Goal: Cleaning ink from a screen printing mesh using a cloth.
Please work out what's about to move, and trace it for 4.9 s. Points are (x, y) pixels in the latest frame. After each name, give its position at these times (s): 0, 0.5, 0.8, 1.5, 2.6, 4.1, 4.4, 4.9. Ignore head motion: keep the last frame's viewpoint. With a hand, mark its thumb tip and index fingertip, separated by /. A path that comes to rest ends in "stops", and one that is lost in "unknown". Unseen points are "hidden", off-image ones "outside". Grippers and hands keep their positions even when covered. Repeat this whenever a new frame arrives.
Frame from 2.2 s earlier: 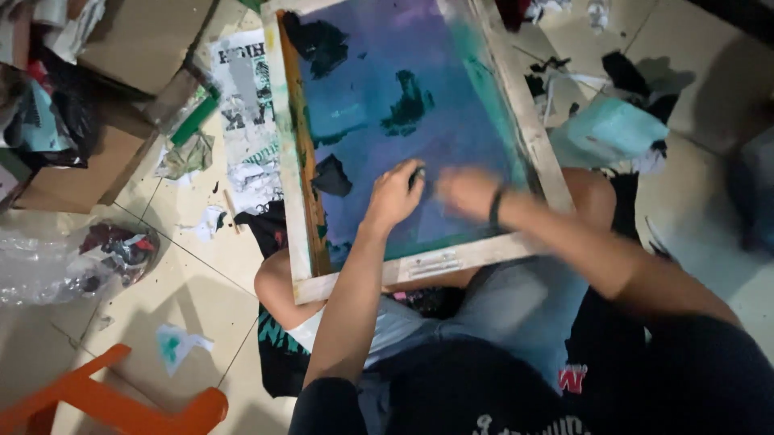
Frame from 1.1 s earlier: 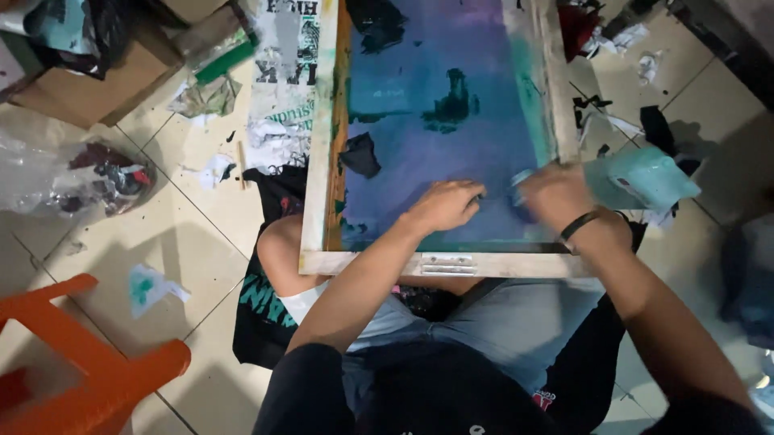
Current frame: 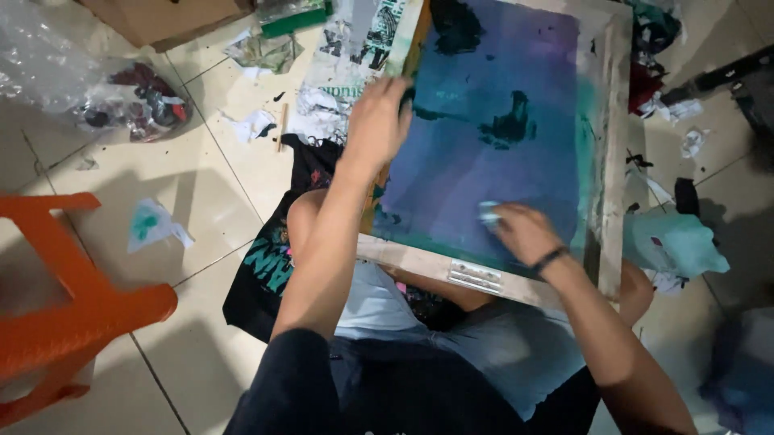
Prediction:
white cloth stained with teal ink: (490, 215) (447, 134) (461, 123) (531, 192) (502, 232) (545, 238) (537, 244) (523, 255)
small black rag: (406, 99) (383, 150) (382, 159) (381, 183) stops
left hand: (409, 103)/(412, 84) (404, 185)/(406, 177) (431, 142)/(425, 130) (502, 196)/(511, 183) (500, 205)/(508, 192) (509, 228)/(520, 204) (507, 223)/(512, 190) (503, 210)/(503, 181)
right hand: (496, 227)/(488, 214) (456, 144)/(458, 147) (463, 131)/(467, 131) (538, 204)/(541, 208) (509, 243)/(508, 248) (551, 246)/(550, 252) (590, 150)/(585, 159) (531, 261)/(525, 272)

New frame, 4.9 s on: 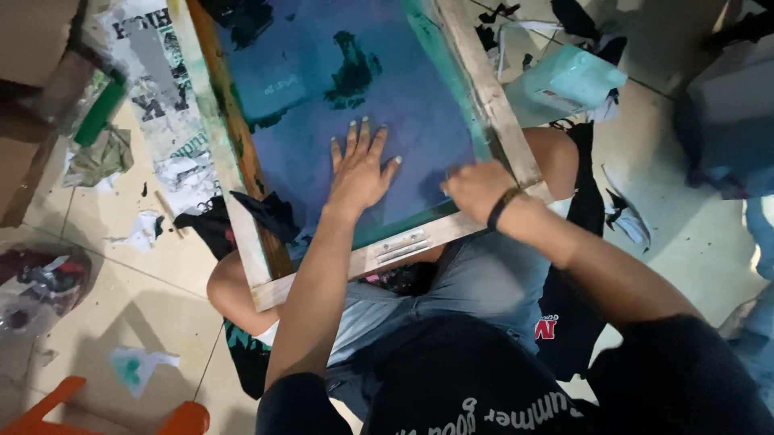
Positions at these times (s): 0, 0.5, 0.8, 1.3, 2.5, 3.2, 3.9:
white cloth stained with teal ink: (446, 185) (406, 77) (410, 198) (429, 151) (417, 145) (433, 163) (450, 180)
left hand: (398, 160)/(384, 130) (387, 152)/(371, 122) (344, 139)/(315, 115) (361, 135)/(364, 115) (345, 135)/(349, 120) (373, 145)/(377, 133) (369, 140)/(373, 127)
right hand: (455, 187)/(458, 198) (415, 83)/(415, 88) (417, 203)/(406, 199) (436, 154)/(439, 154) (419, 157)/(426, 154) (438, 168)/(436, 165) (449, 183)/(442, 178)

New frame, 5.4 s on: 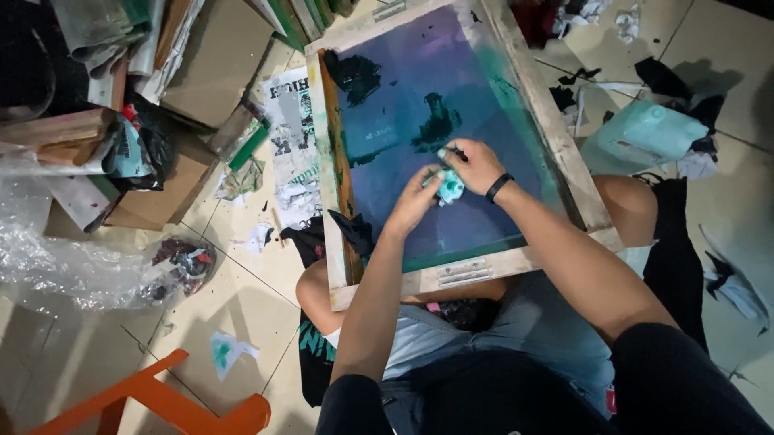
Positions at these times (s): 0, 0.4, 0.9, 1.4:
white cloth stained with teal ink: (449, 185) (431, 173) (432, 167) (438, 173)

